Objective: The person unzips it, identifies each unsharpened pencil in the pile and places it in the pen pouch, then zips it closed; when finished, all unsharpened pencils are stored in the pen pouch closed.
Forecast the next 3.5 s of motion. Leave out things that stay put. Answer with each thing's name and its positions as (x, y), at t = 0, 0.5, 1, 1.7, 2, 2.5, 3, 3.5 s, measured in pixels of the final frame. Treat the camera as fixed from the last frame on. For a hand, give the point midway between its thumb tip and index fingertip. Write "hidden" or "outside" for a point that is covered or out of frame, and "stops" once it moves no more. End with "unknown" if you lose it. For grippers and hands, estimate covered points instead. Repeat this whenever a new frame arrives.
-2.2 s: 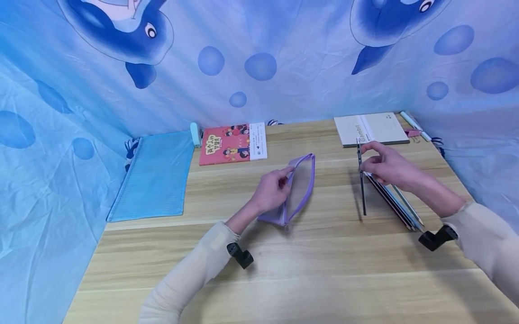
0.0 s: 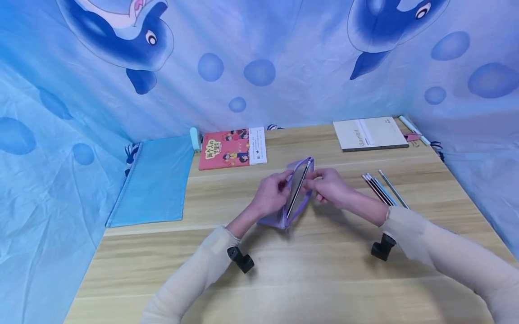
purple mesh pen pouch: (293, 194) (290, 192) (288, 189) (293, 181) (294, 182) (300, 181) (300, 183) hidden
black unsharpened pencil: (298, 190) (286, 195) (285, 191) hidden hidden hidden hidden hidden
left hand: (286, 180) (283, 179) (277, 177) (253, 196) (255, 192) (255, 190) (255, 187) unknown
right hand: (302, 182) (312, 167) (317, 174) (327, 169) (317, 171) (249, 192) (253, 188) unknown

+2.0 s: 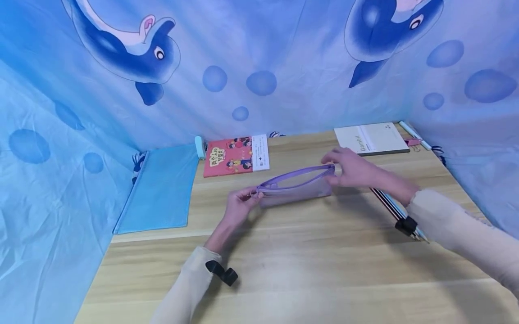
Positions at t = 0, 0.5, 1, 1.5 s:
right hand: (317, 175) (252, 196) (255, 193) unknown

